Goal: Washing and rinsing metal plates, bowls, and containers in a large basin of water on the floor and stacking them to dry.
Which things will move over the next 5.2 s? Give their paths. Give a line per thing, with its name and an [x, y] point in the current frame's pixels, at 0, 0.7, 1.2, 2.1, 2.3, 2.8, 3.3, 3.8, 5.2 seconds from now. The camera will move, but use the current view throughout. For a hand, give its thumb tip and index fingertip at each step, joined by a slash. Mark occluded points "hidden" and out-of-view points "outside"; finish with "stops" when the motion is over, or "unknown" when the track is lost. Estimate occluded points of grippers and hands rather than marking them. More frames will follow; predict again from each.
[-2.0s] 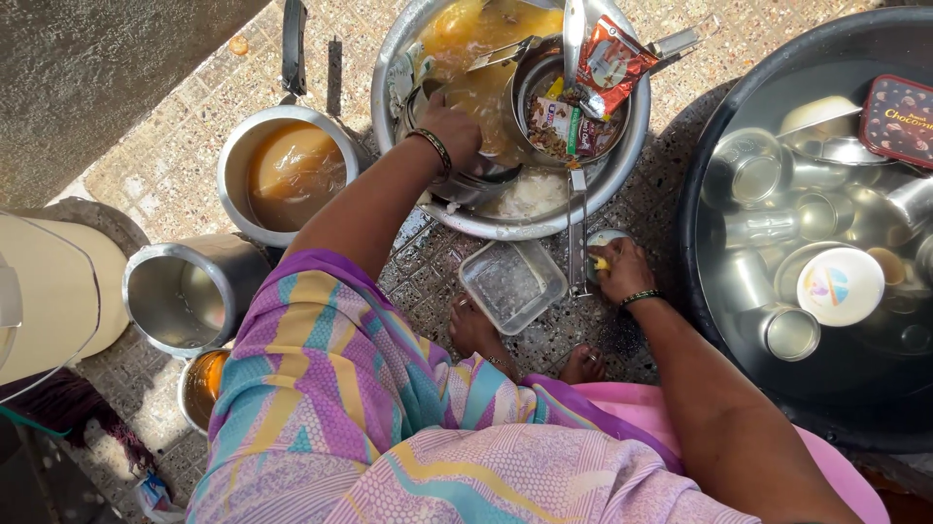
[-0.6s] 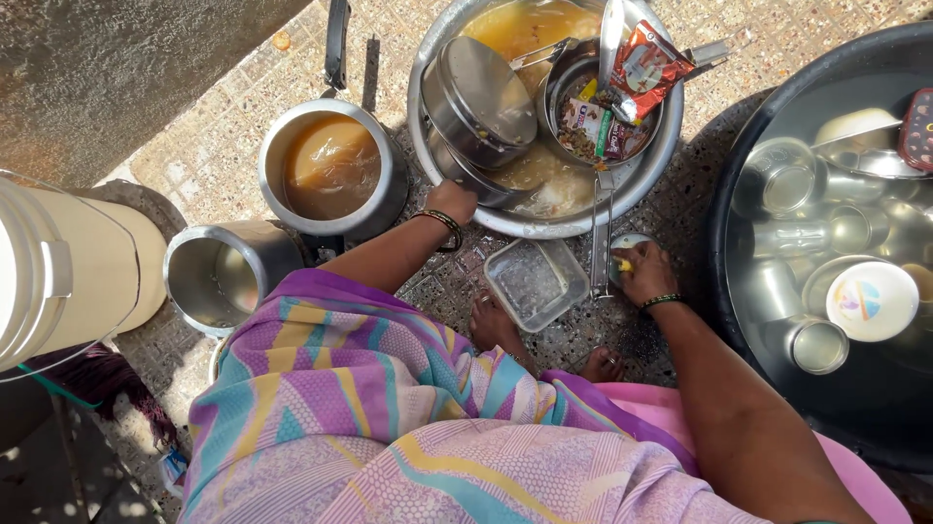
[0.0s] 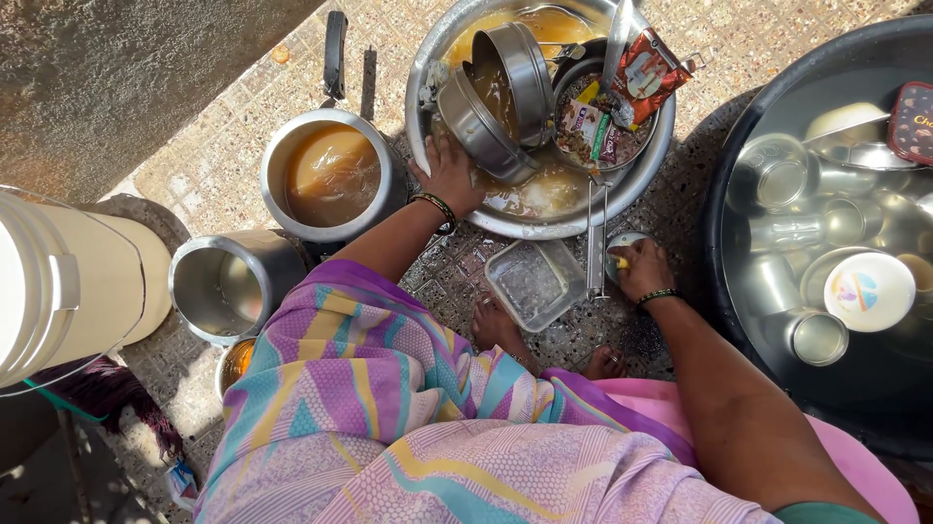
round steel pan with dark flat base: [513, 83] [518, 98] [509, 105] [491, 82] [538, 129] [619, 297] [590, 282] [588, 287] [572, 247]
yellow sponge: [621, 262] [620, 264] [622, 266] [652, 241] [643, 206] [652, 223] [563, 241] [594, 278] [569, 245]
round ridged steel pan: [478, 128] [476, 223] stops
left hand: [481, 189]/[461, 145] [533, 102]/[493, 120] [535, 161]/[528, 139] [416, 96]/[438, 88] [445, 114]/[475, 106] [278, 115]/[274, 89] outside [516, 209]/[491, 168] [507, 219]/[465, 195]
right hand: [625, 274]/[610, 254] [621, 277]/[611, 252] [624, 279]/[615, 255] [662, 240]/[665, 231] [682, 200]/[671, 188] [621, 236]/[626, 203] [570, 248]/[557, 230] [583, 299]/[566, 269] [567, 264]/[549, 257]

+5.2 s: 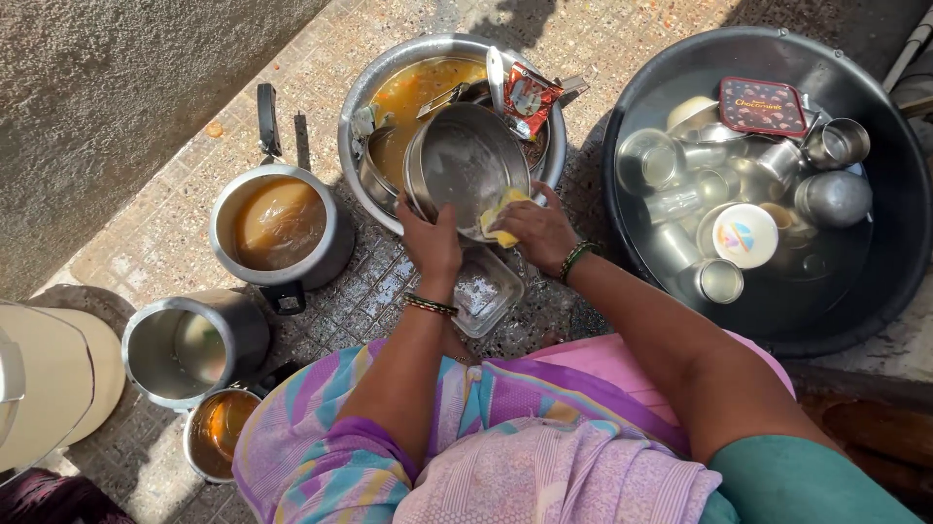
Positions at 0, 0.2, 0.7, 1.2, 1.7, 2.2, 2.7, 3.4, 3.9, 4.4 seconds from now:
round steel pan with dark flat base: [466, 169] [482, 187] [476, 173] [484, 201] [489, 185] [487, 191] [493, 194] [513, 210] [533, 213] [514, 217]
yellow sponge: [506, 218] [512, 239] [497, 235] [522, 230] [498, 239] [527, 221] [490, 258] [512, 207] [500, 200] [499, 252]
left hand: [447, 203]/[408, 191] [446, 200]/[424, 184] [481, 215]/[436, 207] [455, 210]/[411, 190] [483, 215]/[433, 204] [467, 212]/[441, 202] [459, 212]/[445, 202] [463, 212]/[455, 186] [485, 216]/[472, 184] [472, 204]/[459, 180]
right hand: [509, 236]/[492, 232] [507, 260]/[498, 246] [511, 239]/[492, 234] [518, 252]/[501, 247] [506, 242]/[495, 224] [527, 251]/[512, 241] [499, 258]/[492, 237] [519, 239]/[523, 185] [502, 234]/[517, 183] [500, 297]/[481, 264]

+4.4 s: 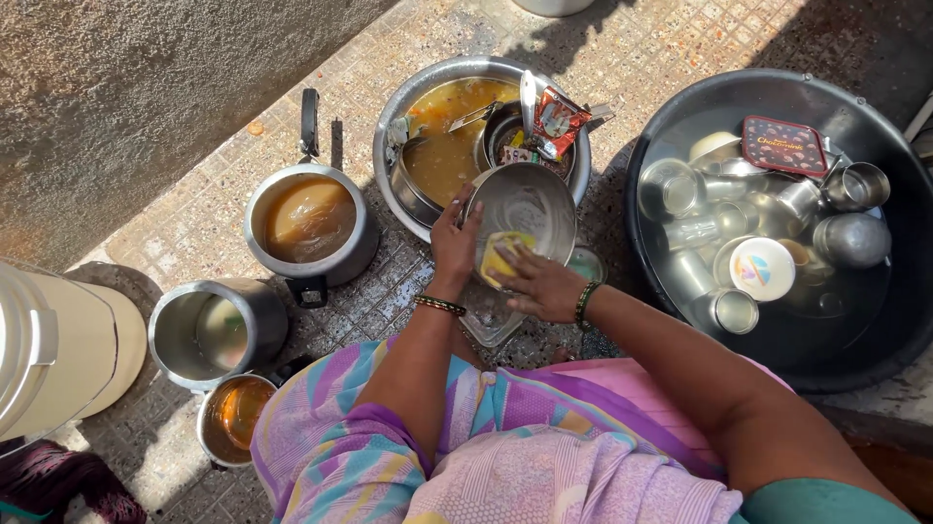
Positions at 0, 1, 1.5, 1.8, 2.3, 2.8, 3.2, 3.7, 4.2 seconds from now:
yellow sponge: [504, 256] [521, 245] [489, 235] [496, 240] [521, 251] [577, 179] [527, 214] [575, 212] [526, 214]
left hand: [482, 208]/[471, 184] [484, 206]/[474, 182] [472, 199]/[465, 180] [479, 200]/[472, 181] [485, 198]/[471, 177] [502, 187]/[494, 225] [480, 188]/[493, 235] [482, 191]/[482, 222] [490, 194]/[479, 239]
right hand: [503, 300]/[486, 267] [508, 301]/[496, 263] [478, 284]/[470, 245] [482, 294]/[476, 255] [522, 285]/[520, 248] [618, 161]/[574, 159] [528, 221]/[525, 193] [555, 192]/[553, 190] [525, 201]/[520, 196]

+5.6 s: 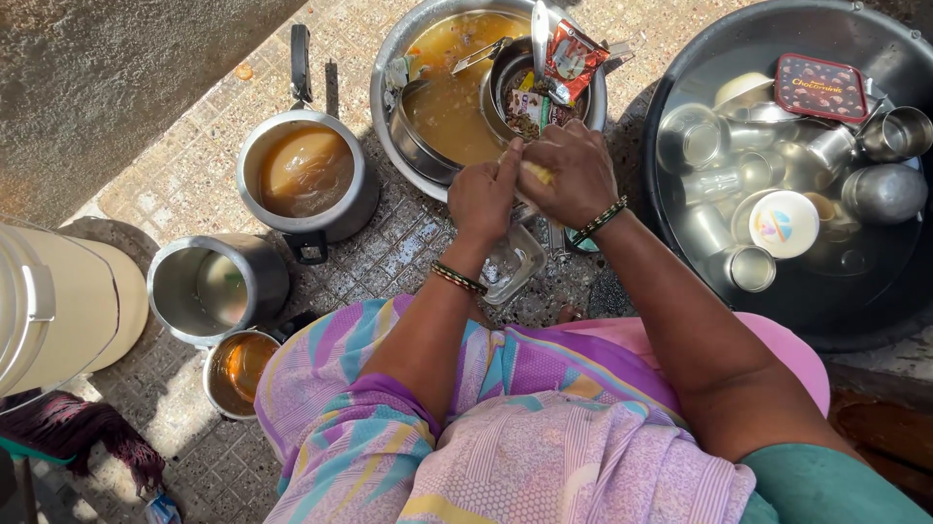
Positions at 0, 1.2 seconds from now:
round steel pan with dark flat base: [522, 196] [517, 167]
yellow sponge: [535, 173] [520, 197]
left hand: [518, 148]/[503, 198] [452, 151]/[483, 167]
right hand: [521, 168]/[529, 159] [531, 177]/[563, 140]

